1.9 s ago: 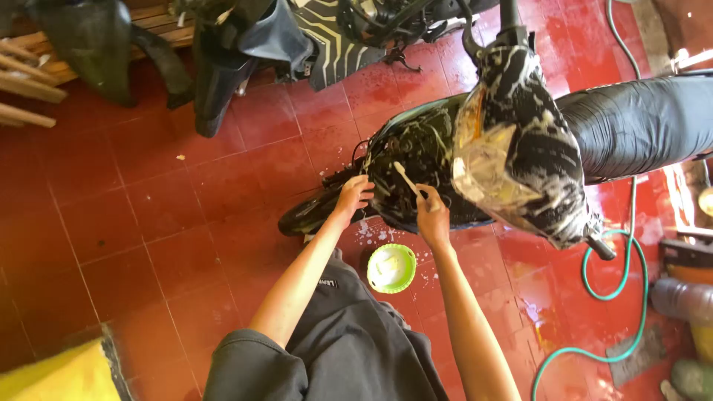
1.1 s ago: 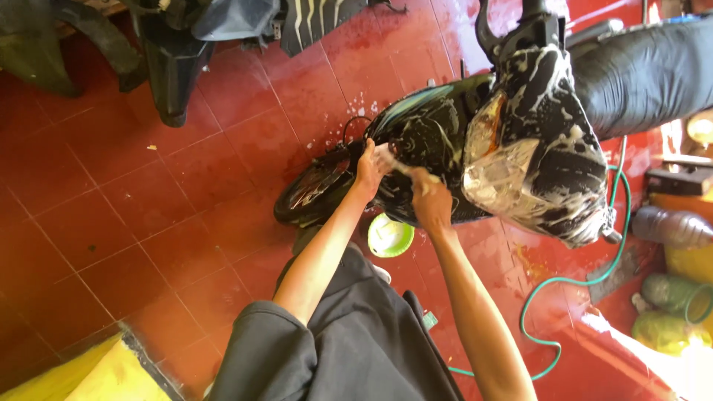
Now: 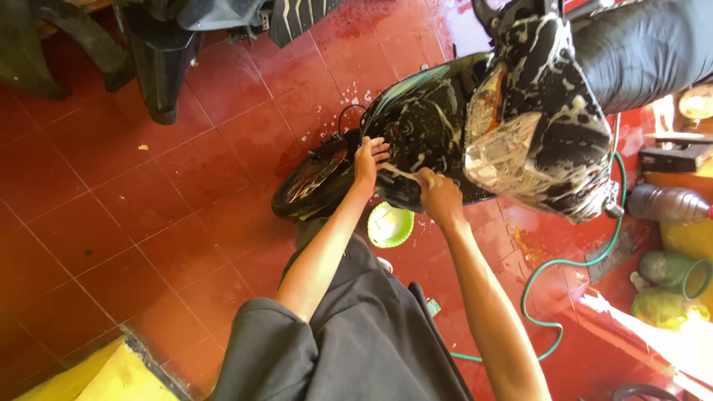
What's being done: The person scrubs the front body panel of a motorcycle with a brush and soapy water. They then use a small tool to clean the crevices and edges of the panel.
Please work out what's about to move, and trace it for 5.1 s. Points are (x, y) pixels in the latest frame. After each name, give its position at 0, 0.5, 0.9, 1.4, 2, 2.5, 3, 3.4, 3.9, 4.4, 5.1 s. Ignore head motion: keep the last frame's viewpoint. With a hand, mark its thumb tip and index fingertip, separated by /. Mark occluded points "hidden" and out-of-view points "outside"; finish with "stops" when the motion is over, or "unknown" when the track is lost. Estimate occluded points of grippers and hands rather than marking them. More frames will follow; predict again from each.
white toothbrush: (405, 175) (415, 155) (420, 149) (421, 166) (424, 178) (419, 187) (418, 179) (419, 172) (410, 169) (409, 166) (416, 147)
left hand: (364, 136)/(382, 138) (373, 140)/(384, 142) (373, 142)/(385, 144) (371, 158)/(387, 162) (375, 160)/(397, 168) (374, 158)/(395, 165) (376, 154)/(390, 164) (377, 158)/(395, 166) (371, 155)/(391, 162) (368, 140)/(384, 142) (358, 120)/(381, 122)
right hand: (421, 179)/(416, 178) (430, 165)/(424, 162) (439, 153)/(435, 161) (439, 177)/(433, 173) (440, 192)/(432, 185) (433, 200)/(429, 196) (432, 191)/(424, 186) (433, 188)/(423, 180) (426, 183)/(418, 177) (424, 176)/(420, 173) (425, 159)/(425, 158)

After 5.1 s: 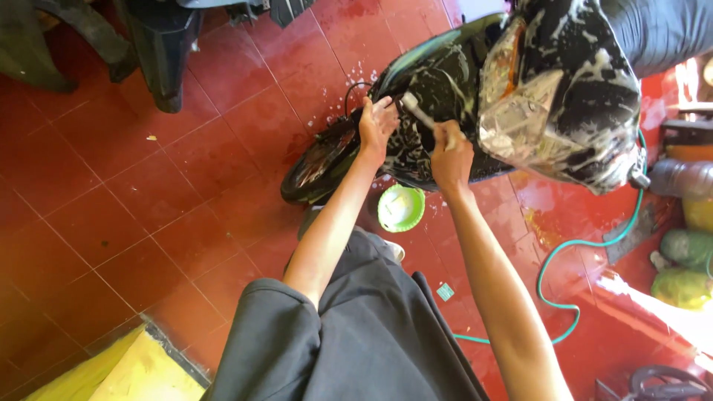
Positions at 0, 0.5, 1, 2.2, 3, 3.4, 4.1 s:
white toothbrush: (427, 119) (435, 104) (423, 118) (431, 136) (427, 169) (428, 169) (434, 164)
left hand: (363, 94)/(388, 95) (355, 92)/(390, 91) (364, 88)/(399, 89) (365, 124)/(395, 129) (381, 127)/(404, 142) stops
right hand: (437, 132)/(436, 132) (448, 118)/(444, 119) (440, 126)/(436, 126) (448, 148)/(447, 140) (439, 182)/(437, 182) stops

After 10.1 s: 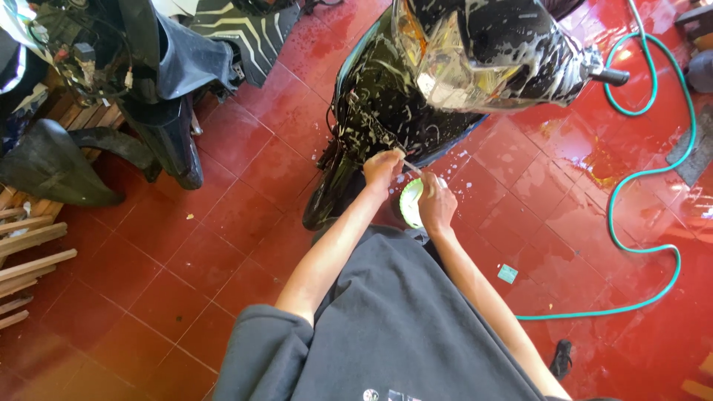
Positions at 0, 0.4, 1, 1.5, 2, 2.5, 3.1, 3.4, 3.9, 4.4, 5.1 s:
white toothbrush: (413, 168) (415, 170) (414, 171) (415, 171) (414, 171) (416, 171) (415, 174) (415, 175) (420, 173) (483, 136) (452, 95)
left hand: (398, 155)/(396, 153) (401, 154)/(398, 152) (400, 150)/(399, 149) (402, 149)/(400, 148) (398, 152)/(396, 150) (398, 152)/(394, 151) (395, 155)/(394, 153) (397, 155)/(393, 155) (399, 155)/(384, 149) (367, 148)/(365, 145) (357, 176)/(362, 179)
right hand: (424, 178)/(423, 179) (424, 180)/(423, 179) (420, 179)/(417, 179) (422, 181)/(417, 182) (419, 180)/(418, 181) (423, 181)/(419, 181) (420, 181)/(418, 182) (422, 182)/(419, 181) (428, 181)/(423, 181) (490, 154)/(485, 153) (471, 107)/(466, 109)

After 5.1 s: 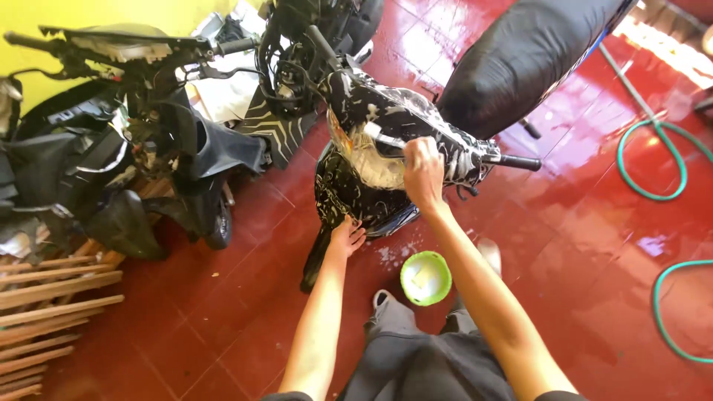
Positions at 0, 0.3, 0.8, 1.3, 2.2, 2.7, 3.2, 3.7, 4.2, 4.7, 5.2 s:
white toothbrush: (392, 141) (366, 219) (387, 240) (401, 242) (381, 243) (384, 244) (380, 247) (379, 245) stops
left hand: (347, 215)/(353, 219) (333, 224)/(359, 216) (369, 233)/(366, 234) (372, 227)/(363, 234) (368, 228)/(362, 226) stops
right hand: (409, 150)/(406, 151) (386, 228)/(384, 224) (402, 244)/(395, 235) (420, 250)/(419, 254) (392, 253)/(392, 254) (393, 255)/(393, 249) (390, 262)/(387, 259) (387, 260)/(385, 257) (385, 256)/(383, 252) stops

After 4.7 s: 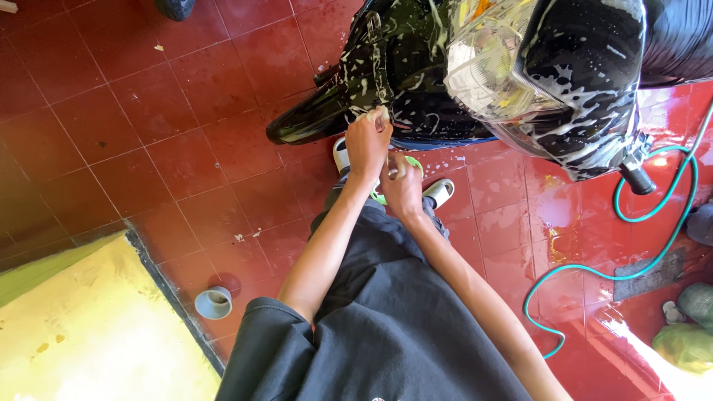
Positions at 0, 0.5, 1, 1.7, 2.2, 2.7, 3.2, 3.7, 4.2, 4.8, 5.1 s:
white toothbrush: (388, 145) (388, 143) (384, 160) (384, 151) (387, 147) (387, 163) (392, 144) (394, 131) (394, 129) (395, 135) (396, 136)
left hand: (388, 122)/(385, 114) (388, 116)/(385, 113) (380, 113)/(378, 124) (382, 111)/(379, 124) (381, 110)/(380, 120) (386, 132)/(385, 135) (390, 116)/(390, 111) (391, 117)/(388, 103) (381, 106)/(378, 104) (388, 100)/(392, 99) (391, 101)/(392, 101)
right hand: (384, 165)/(385, 158) (387, 163)/(384, 155) (465, 105)/(463, 98) (452, 112)/(471, 118) (429, 141)/(430, 124) (430, 141)/(439, 159) (395, 147)/(396, 130) (392, 141)/(391, 130) (397, 144)/(396, 129) stops

